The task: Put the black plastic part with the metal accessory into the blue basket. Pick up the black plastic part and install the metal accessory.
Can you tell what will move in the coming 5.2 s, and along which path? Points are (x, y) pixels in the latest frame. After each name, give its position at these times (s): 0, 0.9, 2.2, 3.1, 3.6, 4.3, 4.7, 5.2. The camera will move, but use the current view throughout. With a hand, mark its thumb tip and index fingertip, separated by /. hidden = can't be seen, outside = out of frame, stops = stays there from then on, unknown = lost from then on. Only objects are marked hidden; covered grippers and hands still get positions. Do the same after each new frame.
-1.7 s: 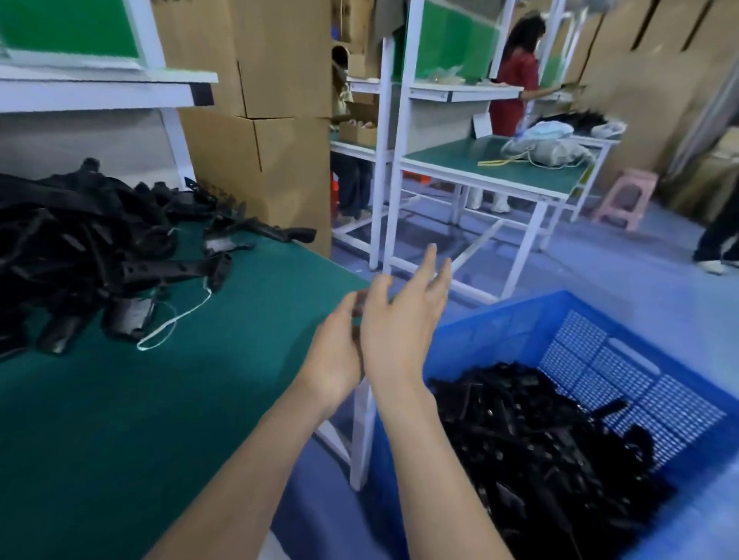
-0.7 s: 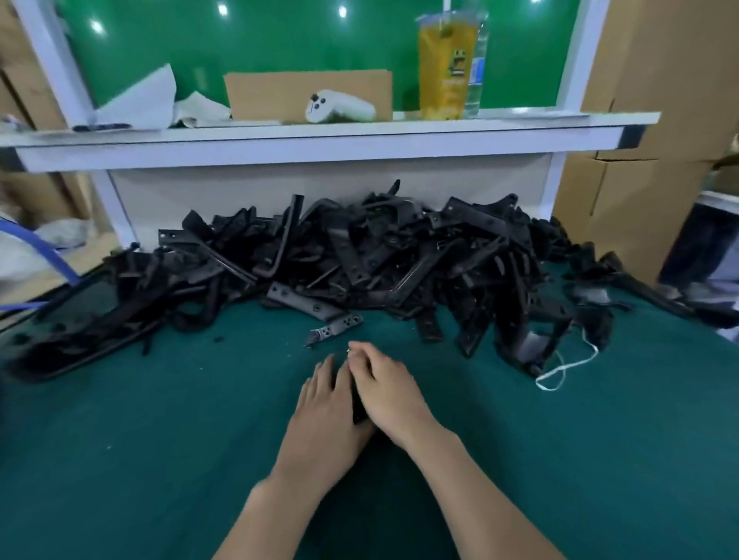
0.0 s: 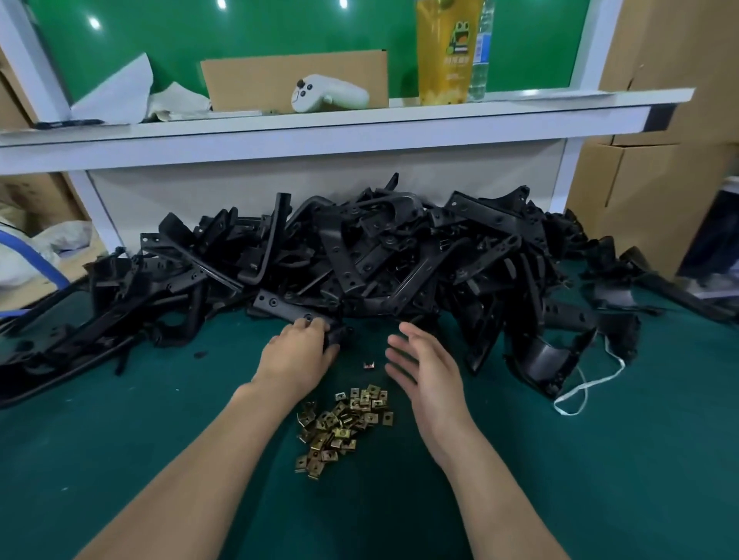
black plastic bracket: (296, 313) (465, 343) (422, 338) (413, 340) (414, 340) (409, 341) (406, 343) (401, 347)
brass metal clip: hidden hidden (328, 353) (344, 354) (313, 348) (341, 354) (346, 358) (348, 364)
left hand: (337, 342)/(322, 326) (388, 430)/(357, 372) (330, 357)/(332, 339) (345, 362)/(345, 343) (315, 353)/(337, 350) (335, 353)/(358, 359) (340, 354)/(361, 363) (338, 359)/(358, 379)
right hand: (412, 340)/(396, 327) (431, 354)/(428, 333) (388, 352)/(385, 329) (377, 351)/(376, 328) (379, 351)/(377, 327) (375, 354)/(369, 332) (373, 354)/(368, 334) (369, 365)/(361, 344)

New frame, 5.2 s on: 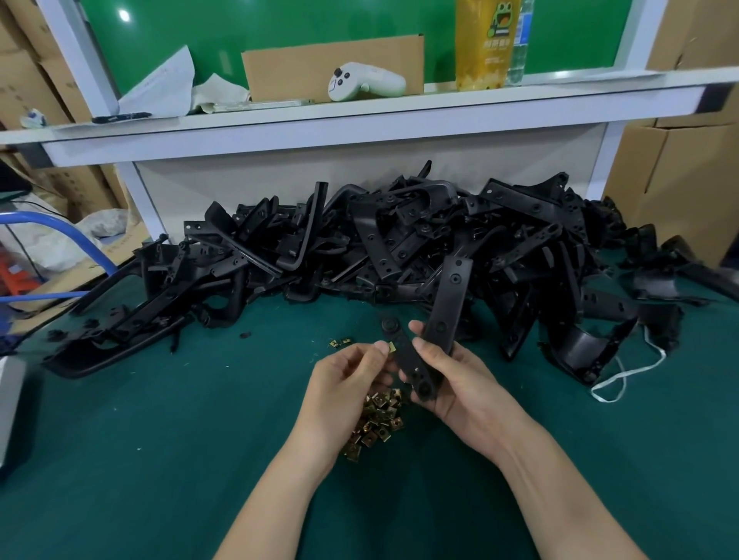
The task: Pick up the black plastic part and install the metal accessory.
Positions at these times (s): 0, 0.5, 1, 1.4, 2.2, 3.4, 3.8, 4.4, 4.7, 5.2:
black plastic bracket: (438, 333) (439, 335) (428, 339) (453, 332) (459, 331) (464, 326) (465, 326) (469, 328) stops
brass metal clip: (390, 346) (392, 342) (401, 336) (408, 331) (412, 329) (416, 327) (416, 327) (419, 326) stops
left hand: (382, 342)/(399, 361) (387, 340)/(398, 365) (390, 347)/(379, 379) (424, 386)/(406, 352) (420, 399)/(415, 393) unknown
right hand: (411, 348)/(401, 329) (407, 345)/(407, 318) (395, 348)/(398, 325) (424, 335)/(426, 313) (431, 332)/(431, 312) (436, 337)/(436, 312) (436, 335)/(436, 312) (439, 336)/(440, 313) stops

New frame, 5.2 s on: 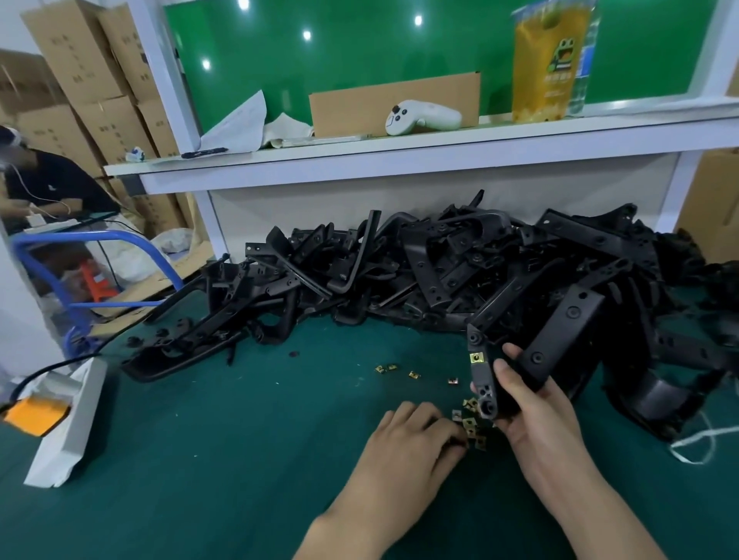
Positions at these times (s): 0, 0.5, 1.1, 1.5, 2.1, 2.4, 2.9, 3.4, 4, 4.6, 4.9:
black plastic bracket: (531, 365) (529, 367) (519, 368) (491, 384) (487, 390) (489, 390) (500, 387) (525, 377) stops
brass metal clip: (477, 358) (476, 360) (470, 369) (443, 408) (439, 422) (444, 426) (452, 409) (477, 376) stops
brass metal clip: hidden hidden (417, 378) (426, 382) (440, 388) (441, 389) (402, 377) (443, 392) (457, 405) (450, 394) (451, 397)
left hand: (465, 442)/(465, 432) (427, 398)/(436, 403) (406, 371)/(427, 381) (429, 381)/(440, 383) (437, 398)/(445, 383) (440, 400)/(453, 387) (400, 380)/(409, 372) (435, 396)/(448, 389) (452, 413)/(463, 399) stops
right hand: (498, 367)/(500, 347) (496, 370)/(496, 347) (486, 369)/(479, 353) (453, 388)/(449, 380) (446, 392)/(449, 383) (449, 391)/(450, 382) (459, 382)/(463, 373) (489, 369)/(486, 362) stops

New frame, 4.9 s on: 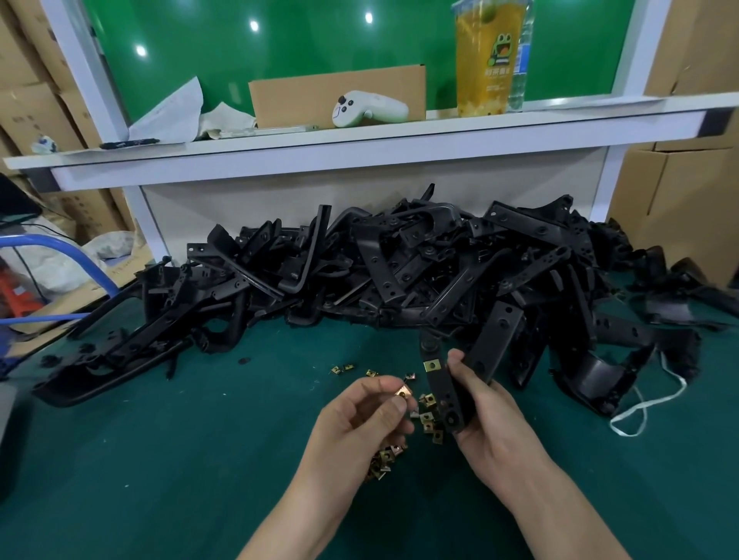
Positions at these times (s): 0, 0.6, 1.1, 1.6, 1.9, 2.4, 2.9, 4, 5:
black plastic bracket: (476, 366) (476, 367) (473, 366) (471, 368) (473, 368) (473, 367) (472, 367) (476, 365) (460, 367)
brass metal clip: (432, 365) (431, 366) (428, 365) (424, 369) (424, 369) (426, 369) (425, 366) (421, 362) (403, 367)
brass metal clip: (403, 393) (406, 393) (421, 404) (425, 410) (425, 410) (426, 408) (424, 408) (419, 402) (401, 406)
left hand: (403, 403)/(410, 391) (400, 399)/(413, 384) (412, 411)/(423, 398) (417, 417)/(425, 401) (417, 417)/(420, 393) (418, 415)/(421, 396) (419, 412)/(422, 404) (425, 404)/(421, 409) (426, 409)/(399, 418)
right hand: (446, 358)/(436, 354) (444, 358)/(436, 351) (441, 359)/(433, 354) (438, 358)/(431, 356) (441, 361)/(434, 354) (440, 361)/(435, 354) (441, 361)/(436, 351) (452, 358)/(444, 345) (433, 367)/(433, 347)

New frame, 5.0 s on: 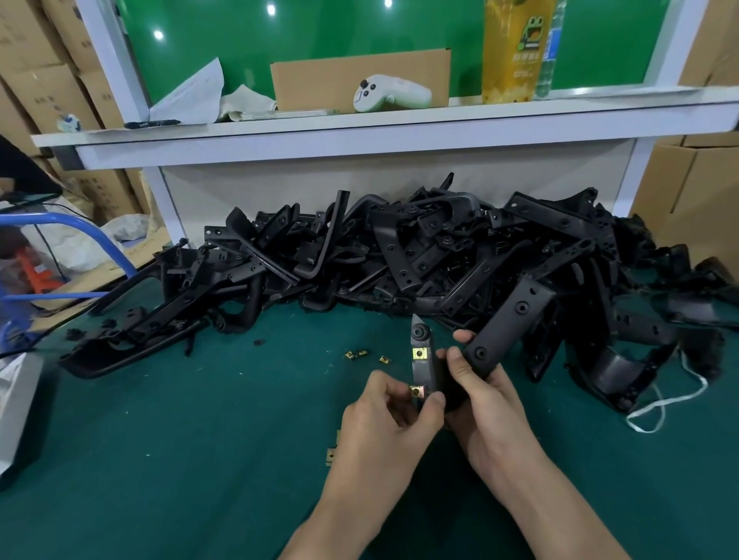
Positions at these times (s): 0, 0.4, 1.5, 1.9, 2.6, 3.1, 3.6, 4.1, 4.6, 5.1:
black plastic bracket: (478, 356) (476, 356) (453, 361) (446, 357) (433, 338) (396, 325) (396, 323) (432, 353) (432, 376) (419, 408)
brass metal clip: (420, 353) (418, 354) (411, 332) (417, 326) (397, 311) (430, 359) stops
brass metal clip: (417, 391) (418, 393) (399, 368) (394, 360) (374, 346) (394, 367) (394, 362) (406, 361) (407, 359) (394, 357)
left hand: (443, 395)/(415, 403) (440, 395)/(419, 404) (417, 378)/(404, 380) (411, 374)/(398, 364) (387, 360)/(377, 348) (387, 382)/(392, 373) (405, 377)/(391, 345) (411, 381)/(414, 363) (419, 388)/(414, 355) (396, 378)/(399, 344)
right hand: (450, 354)/(451, 335) (446, 355)/(447, 336) (424, 362)/(412, 345) (417, 355)/(398, 350) (425, 353)/(417, 362) (437, 348)/(421, 330) (434, 354)/(429, 327) (449, 332)/(445, 337) (444, 343)/(445, 343) (405, 374)/(426, 348)

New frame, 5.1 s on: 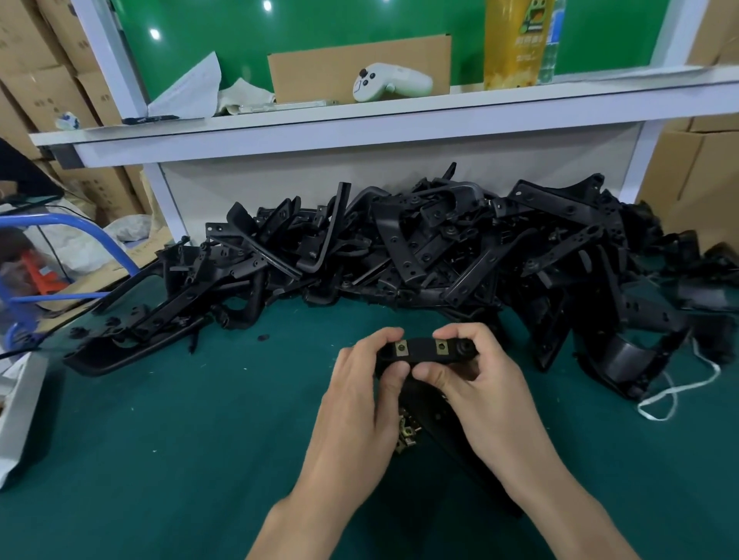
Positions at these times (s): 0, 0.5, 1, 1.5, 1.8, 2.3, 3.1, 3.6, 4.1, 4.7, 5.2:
black plastic bracket: (427, 398) (423, 404) (423, 414) (425, 414) (429, 378) (417, 333) (424, 345) (427, 377) stops
left hand: (403, 369)/(406, 335) (383, 368)/(401, 341) (398, 349)/(397, 323) (390, 349)/(395, 330) (392, 349)/(396, 323) (393, 354)/(391, 337) (396, 347)/(394, 320) (408, 365)/(409, 336) (405, 365)/(410, 342) (407, 365)/(408, 343) (410, 364)/(407, 337)
right hand: (412, 365)/(433, 338) (402, 371)/(431, 344) (421, 359)/(428, 337) (424, 362)/(427, 339) (425, 352)/(437, 322) (430, 352)/(435, 336) (434, 358)/(437, 321) (437, 362)/(431, 334) (440, 361)/(435, 330) (435, 364)/(430, 337) (433, 359)/(432, 335)

